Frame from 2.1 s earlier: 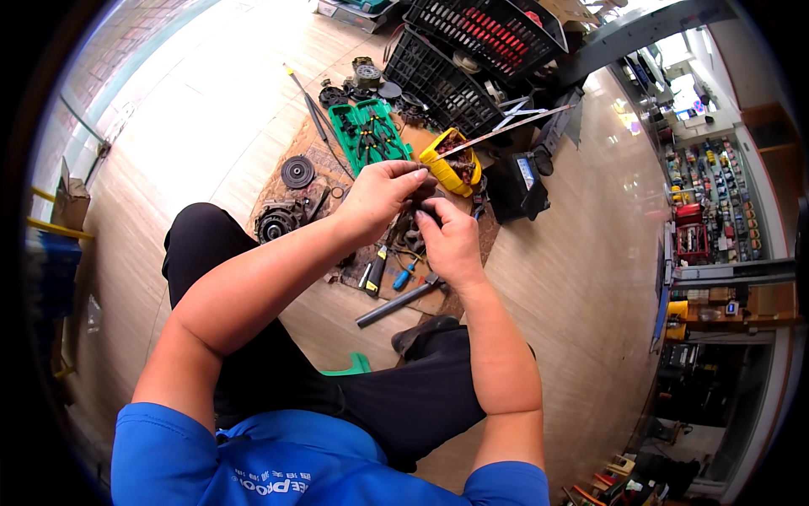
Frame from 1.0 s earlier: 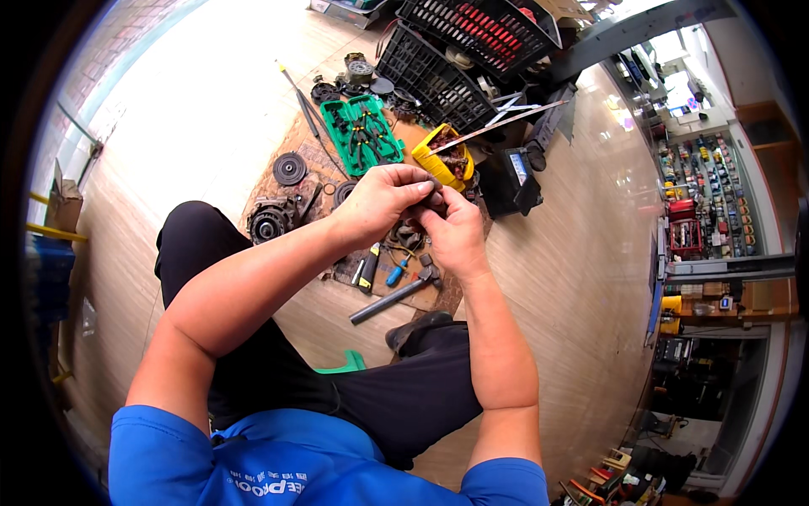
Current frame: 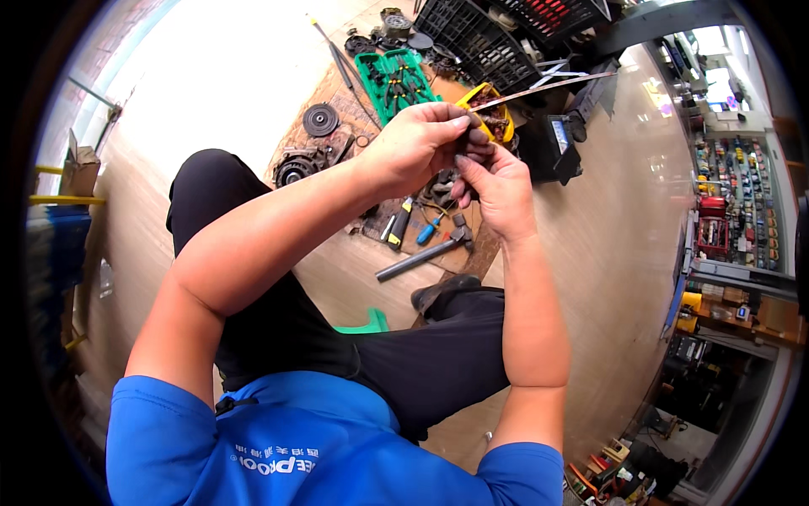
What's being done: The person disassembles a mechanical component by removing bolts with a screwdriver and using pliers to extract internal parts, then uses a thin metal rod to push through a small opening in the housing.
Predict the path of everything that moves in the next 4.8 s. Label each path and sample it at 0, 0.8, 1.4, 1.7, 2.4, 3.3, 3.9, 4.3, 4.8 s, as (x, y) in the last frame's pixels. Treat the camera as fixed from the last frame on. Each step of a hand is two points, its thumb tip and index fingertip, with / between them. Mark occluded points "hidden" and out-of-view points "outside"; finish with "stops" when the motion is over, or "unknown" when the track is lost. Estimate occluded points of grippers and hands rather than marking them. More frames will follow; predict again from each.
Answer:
thin twisted metal wire: (464, 142) (467, 146) (460, 139) (462, 138) (461, 139) (473, 139) (468, 137) (463, 142) (473, 179)
left hand: (462, 118)/(474, 122) (478, 129)/(481, 135) (458, 114)/(458, 118) (456, 113)/(460, 119) (451, 106)/(459, 113) (471, 119)/(473, 125) (462, 96)/(471, 104) (462, 97)/(472, 106) (462, 185)/(456, 183)
right hand: (459, 157)/(458, 150) (455, 156)/(453, 152) (467, 155)/(462, 144) (469, 156)/(463, 157) (467, 158)/(462, 157) (474, 153)/(468, 155) (474, 156)/(466, 157) (461, 161)/(453, 163) (484, 178)/(490, 174)

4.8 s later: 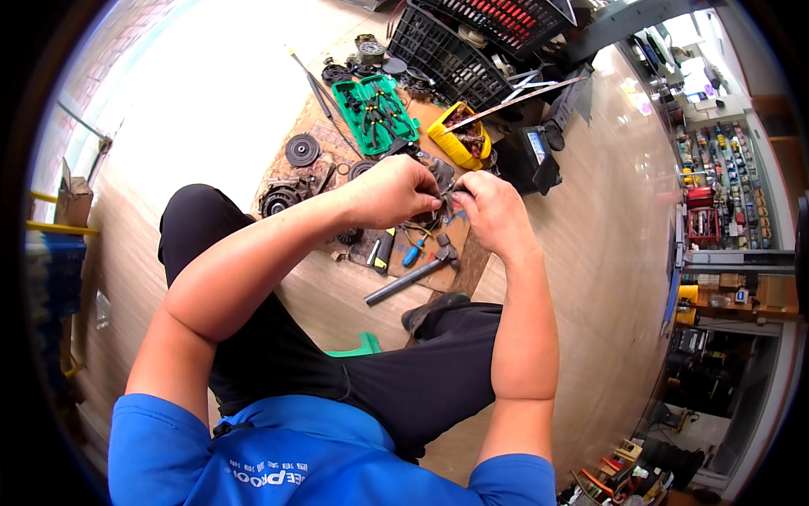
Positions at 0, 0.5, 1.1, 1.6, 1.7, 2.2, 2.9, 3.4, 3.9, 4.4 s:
thin twisted metal wire: (446, 197) (435, 179) (423, 168) (419, 170) (433, 182) (436, 197) (419, 166) (410, 160) (430, 180) (433, 191)
left hand: (435, 203)/(430, 203) (425, 175)/(420, 175) (421, 138)/(426, 139) (423, 132)/(428, 136) (430, 151)/(435, 155) (422, 208)/(420, 199) (417, 133)/(423, 133) (407, 124)/(414, 121) (426, 155)/(433, 156) (420, 197)/(419, 198)
right hand: (457, 195)/(463, 191) (442, 185)/(441, 178) (423, 183)/(421, 182) (424, 190)/(424, 188) (434, 198)/(435, 192) (446, 192)/(455, 189) (417, 187)/(412, 192) (412, 186)/(405, 189) (427, 197)/(424, 189) (445, 188)/(451, 185)

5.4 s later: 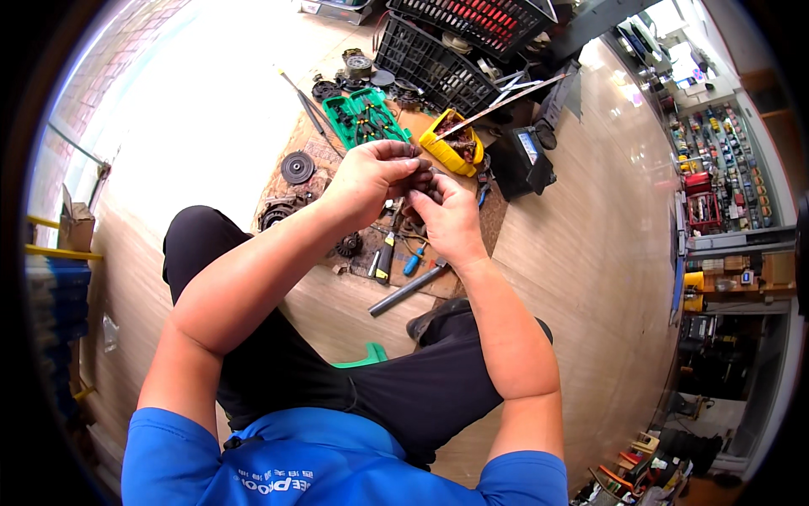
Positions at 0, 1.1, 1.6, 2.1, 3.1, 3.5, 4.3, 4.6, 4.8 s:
thin twisted metal wire: (416, 181) (418, 198) (421, 190) (420, 167) (410, 172) (402, 166) (406, 164) (417, 171) (418, 166)
left hand: (411, 158)/(416, 153) (413, 192)/(422, 187) (414, 194)/(416, 190) (409, 158)/(412, 147) (403, 143)/(408, 150) (396, 135)/(399, 136) (402, 139)/(405, 144) (415, 153)/(420, 156) (412, 151)/(416, 155)
right hand: (409, 192)/(407, 183) (424, 206)/(425, 204) (430, 192)/(436, 188) (433, 177)/(436, 169) (417, 192)/(417, 175) (407, 187)/(406, 182) (402, 189)/(412, 157) (415, 187)/(421, 166) (417, 185)/(422, 170)

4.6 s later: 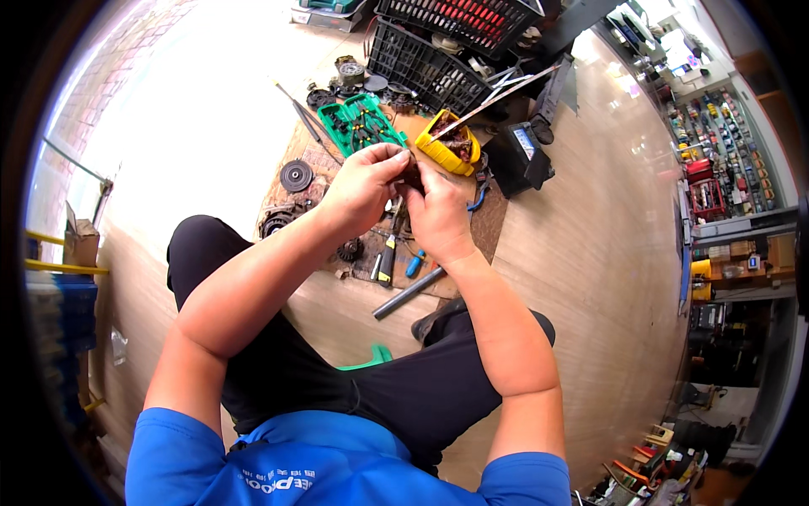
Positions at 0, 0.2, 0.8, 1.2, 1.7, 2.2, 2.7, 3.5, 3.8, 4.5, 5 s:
thin twisted metal wire: (408, 171) (408, 166) (406, 168) (402, 172) (397, 175) (399, 174) (403, 179) (411, 191) (415, 193) (416, 199) (405, 206)
left hand: (404, 153)/(410, 156) (401, 151)/(406, 155) (400, 158)/(395, 157) (396, 159)/(397, 153) (392, 155)/(400, 154) (396, 162)/(402, 143) (395, 174)/(398, 161) (391, 201)/(400, 196) (397, 195)/(399, 191) (388, 200)/(397, 197) (384, 208)/(389, 207)
right hand: (407, 187)/(412, 166) (408, 185)/(413, 170) (401, 185)/(403, 181) (400, 186)/(402, 181) (401, 190)/(386, 190) (401, 188)/(393, 188) (408, 192)/(401, 186) (419, 199)/(420, 196) (425, 199)/(424, 184) (424, 206)/(424, 201) (414, 214)/(418, 209)

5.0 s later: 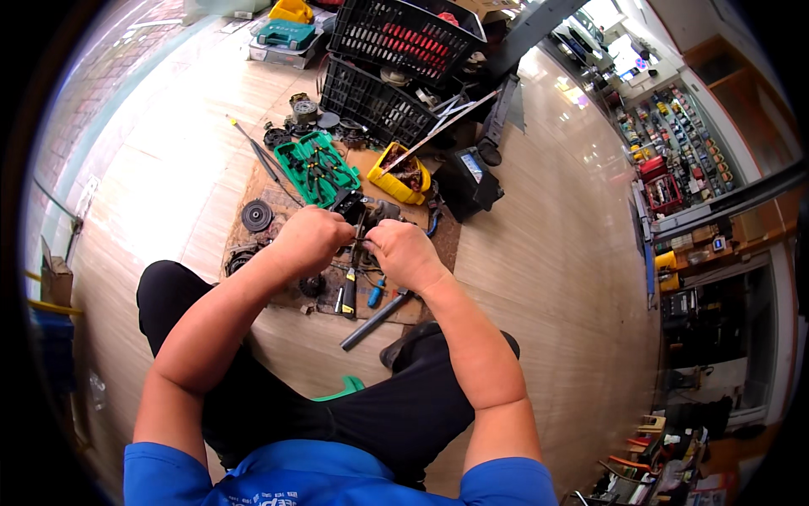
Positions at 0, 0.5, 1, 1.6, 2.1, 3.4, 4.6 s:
thin twisted metal wire: (359, 239) (369, 220) (374, 233) (371, 227) (365, 214) (378, 219) (385, 228)
left hand: (340, 242)/(344, 241) (350, 221)/(345, 221) (357, 244)/(353, 241) (359, 233)/(356, 233) (358, 213)/(353, 222) (369, 227)/(364, 227) (377, 232)/(368, 225)
right hand: (368, 246)/(371, 241) (382, 227)/(383, 222) (387, 227)/(388, 224) (378, 232)/(375, 228) (369, 221)/(369, 221) (385, 207)/(381, 202) (397, 202)/(397, 203)

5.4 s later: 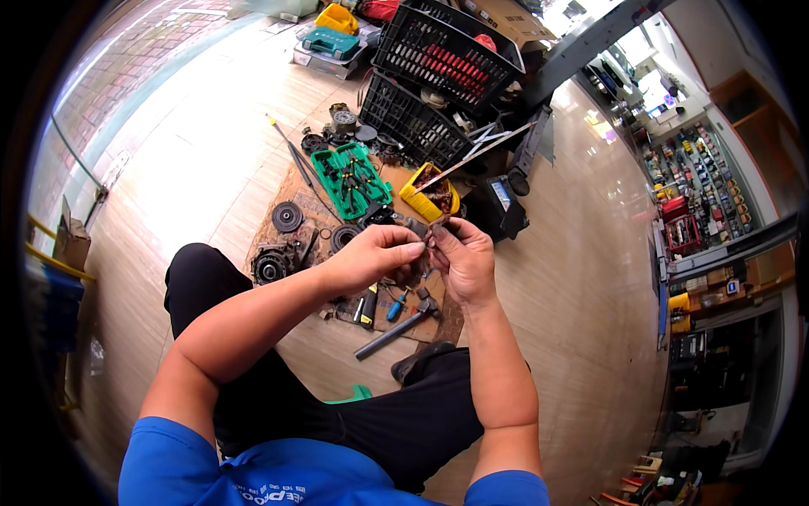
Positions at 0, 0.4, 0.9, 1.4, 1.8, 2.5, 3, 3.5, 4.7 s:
thin twisted metal wire: (429, 235) (425, 237) (414, 246) (407, 250) (404, 255) (398, 257) (400, 251) (399, 256) (395, 247)
left hand: (420, 242)/(423, 258) (415, 245)/(420, 264) (406, 240)/(398, 236) (401, 248)/(399, 243) (404, 254)/(396, 246) (401, 252)/(396, 247) (404, 242)/(397, 247) (401, 250)/(395, 252) (401, 232)/(398, 244)
right hand: (439, 230)/(434, 225) (434, 237)/(425, 231) (414, 253)/(412, 243) (402, 258)/(399, 253) (401, 260)/(401, 254) (394, 267)/(389, 261) (394, 261)/(391, 256) (388, 268)/(384, 266) (396, 261)/(390, 263)

